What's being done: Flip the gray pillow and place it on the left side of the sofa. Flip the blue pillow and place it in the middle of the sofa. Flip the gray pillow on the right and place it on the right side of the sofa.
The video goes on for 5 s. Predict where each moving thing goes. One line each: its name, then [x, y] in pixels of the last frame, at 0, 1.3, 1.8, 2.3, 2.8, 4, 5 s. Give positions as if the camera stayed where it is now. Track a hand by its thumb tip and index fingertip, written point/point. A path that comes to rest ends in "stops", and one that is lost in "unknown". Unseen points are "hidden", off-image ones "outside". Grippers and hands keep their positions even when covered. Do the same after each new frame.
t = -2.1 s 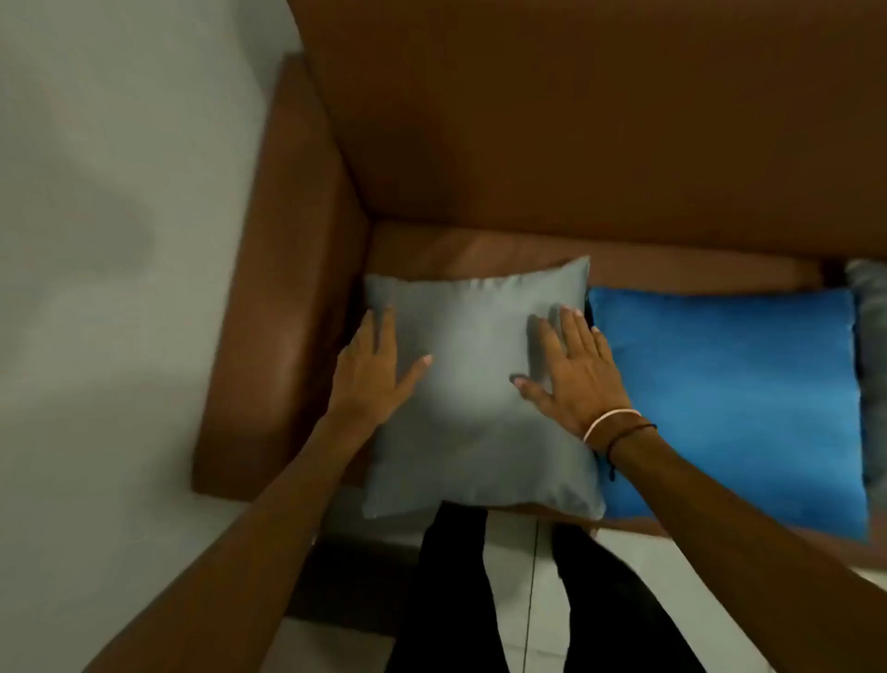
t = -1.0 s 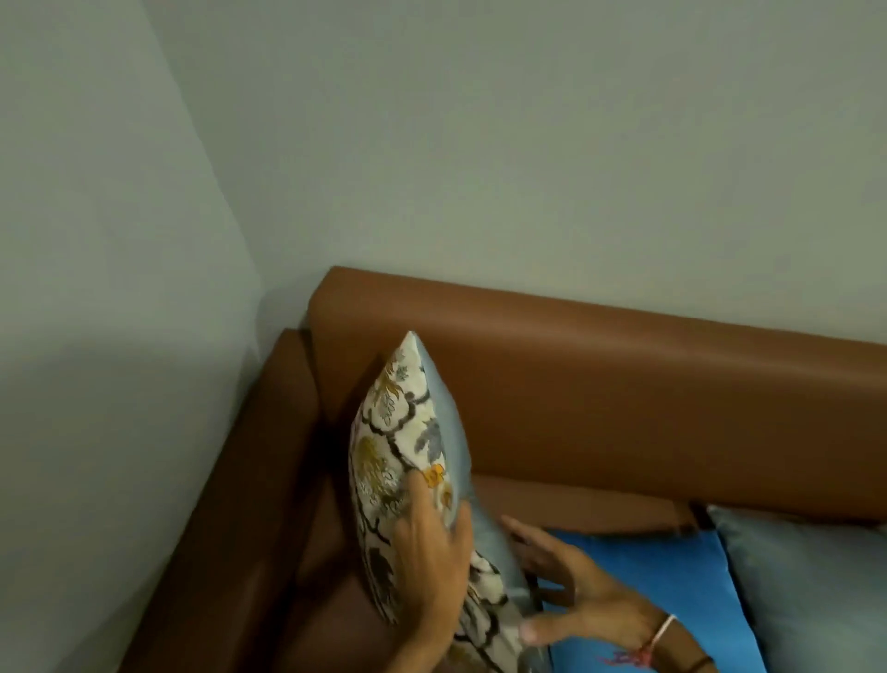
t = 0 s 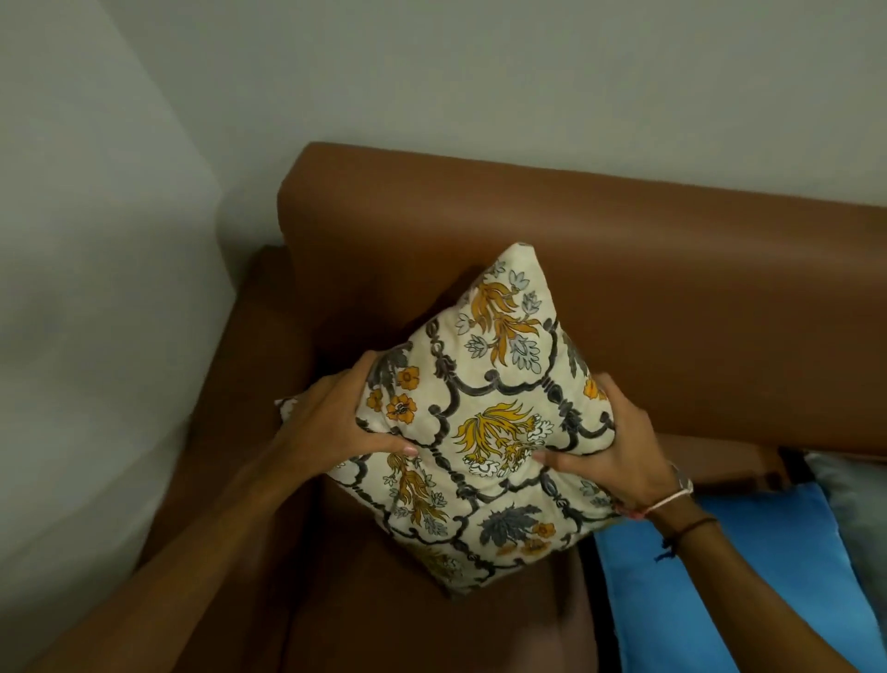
gray pillow with cream floral side: [464, 430] [454, 386] stops
blue pillow with fan-patterned side: [728, 590] [728, 590] [777, 672] outside outside [768, 422] [768, 422]
gray pillow with cream floral side: [859, 520] [859, 520] [859, 520] [859, 520] [859, 520] [859, 520] outside
left hand: [421, 456]/[401, 361] [555, 517]/[534, 427] outside outside outside/[868, 490] outside outside
right hand: [534, 461]/[562, 392] [614, 498]/[665, 408] outside outside outside outside outside

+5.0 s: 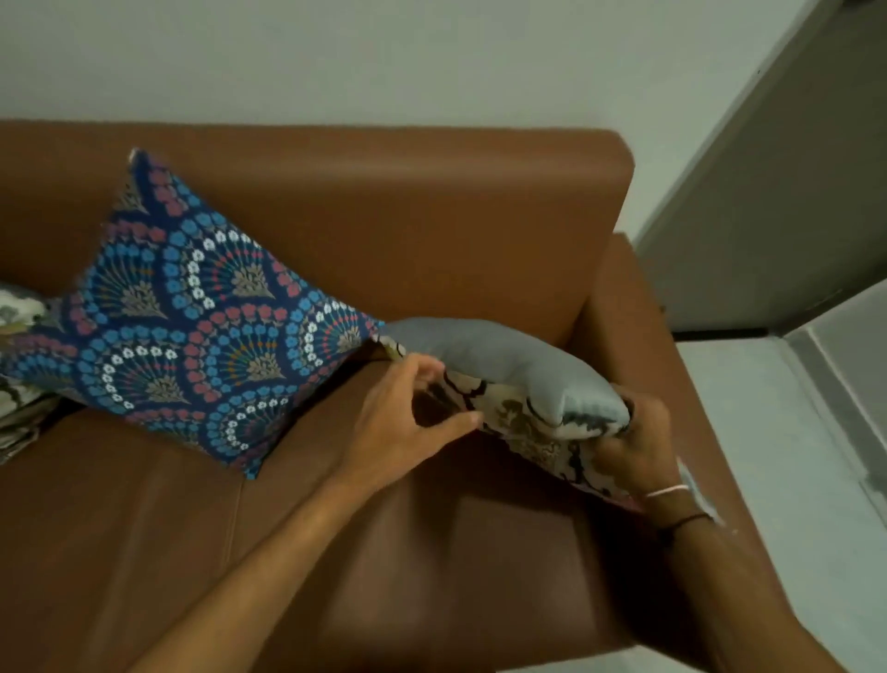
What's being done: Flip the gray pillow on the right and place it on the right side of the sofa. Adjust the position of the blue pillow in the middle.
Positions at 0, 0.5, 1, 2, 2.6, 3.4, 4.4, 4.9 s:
blue pillow with fan-patterned side: [191, 326] [191, 326] [191, 326] [191, 326] [191, 326] [178, 324] [191, 326] [202, 302]
gray pillow with cream floral side: [520, 402] [529, 403] [513, 317] [509, 301] [526, 310] stops
left hand: [484, 414]/[452, 375] [496, 372]/[469, 298] [507, 281]/[477, 236] [492, 281]/[462, 239] [423, 312]/[390, 257] [303, 390]/[306, 328] [106, 364]/[79, 274] [129, 338]/[102, 254]
right hand: [585, 429]/[578, 414] [589, 304]/[587, 305] [592, 197]/[580, 218] [582, 237]/[592, 229] [496, 281]/[531, 233] [425, 331]/[415, 273] [237, 351]/[280, 274] [246, 327]/[289, 263]

